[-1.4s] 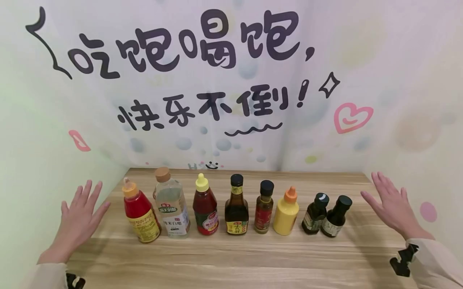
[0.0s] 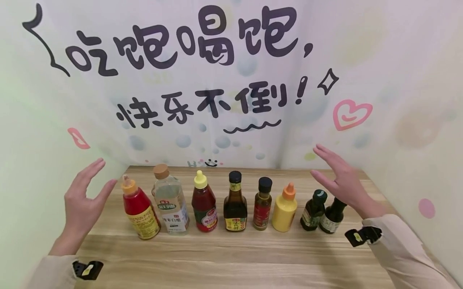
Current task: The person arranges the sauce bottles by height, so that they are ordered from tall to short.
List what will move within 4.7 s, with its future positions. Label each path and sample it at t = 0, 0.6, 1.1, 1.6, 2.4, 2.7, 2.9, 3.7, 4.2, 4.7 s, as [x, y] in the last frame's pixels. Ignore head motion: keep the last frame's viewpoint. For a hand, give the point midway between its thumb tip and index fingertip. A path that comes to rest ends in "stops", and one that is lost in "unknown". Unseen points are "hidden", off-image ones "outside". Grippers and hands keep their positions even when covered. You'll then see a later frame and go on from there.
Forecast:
left hand: [110, 171] [123, 169] [133, 167] [139, 166] [131, 165] [132, 168] [133, 172] [136, 182] stops
right hand: [312, 161] [259, 157] [221, 162] [187, 164] [156, 168] [153, 169] stops

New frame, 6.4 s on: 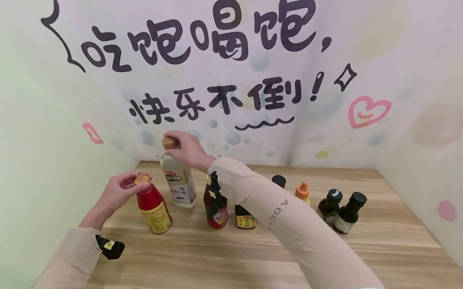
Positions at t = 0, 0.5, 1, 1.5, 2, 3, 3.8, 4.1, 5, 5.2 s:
clear white vinegar bottle with brown cap: [178, 176] [174, 167] [175, 169] [172, 175] stops
right hand: [163, 144] [161, 136] [162, 139] [159, 145] [159, 145] [161, 145] [163, 134] [161, 127] [198, 141] [216, 142]

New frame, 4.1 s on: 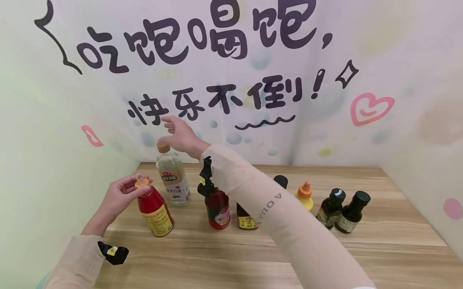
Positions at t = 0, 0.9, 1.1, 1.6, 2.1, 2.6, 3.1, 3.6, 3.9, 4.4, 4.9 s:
right hand: [160, 129] [197, 142] [216, 143] [244, 154] [243, 168] [243, 176] stops

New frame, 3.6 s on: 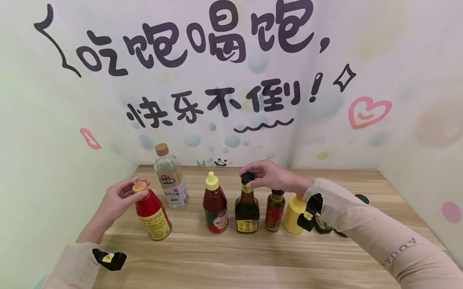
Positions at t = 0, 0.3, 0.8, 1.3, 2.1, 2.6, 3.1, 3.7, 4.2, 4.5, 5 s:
red sauce bottle with orange cap and yellow label: [152, 212] [151, 212] [152, 212] [152, 209] [162, 196] [173, 189] [185, 188] [193, 186] [196, 182] [197, 183] [201, 184]
left hand: [145, 186] [147, 186] [148, 185] [145, 179] [157, 165] [170, 160] [186, 160] [194, 159] [194, 155] [197, 157] [203, 158]

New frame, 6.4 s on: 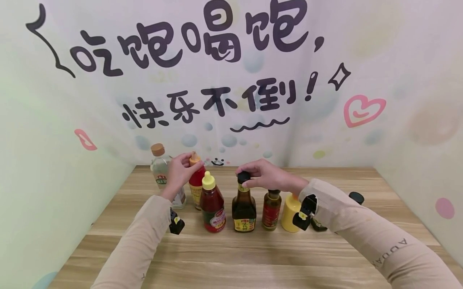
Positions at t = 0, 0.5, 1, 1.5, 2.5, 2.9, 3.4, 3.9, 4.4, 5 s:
left hand: [198, 158] [198, 158] [198, 158] [197, 156] [192, 150] [200, 157] [210, 168] [213, 180] stops

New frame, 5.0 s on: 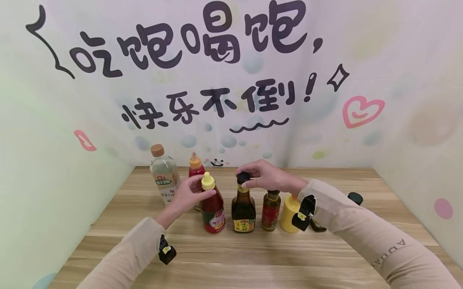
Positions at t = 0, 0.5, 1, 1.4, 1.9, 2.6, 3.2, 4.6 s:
dark red ketchup bottle with yellow cap: [211, 206] [211, 206] [211, 206] [211, 204] [214, 193] [222, 185] stops
left hand: [212, 183] [213, 183] [213, 182] [213, 180] [217, 170] [227, 161] stops

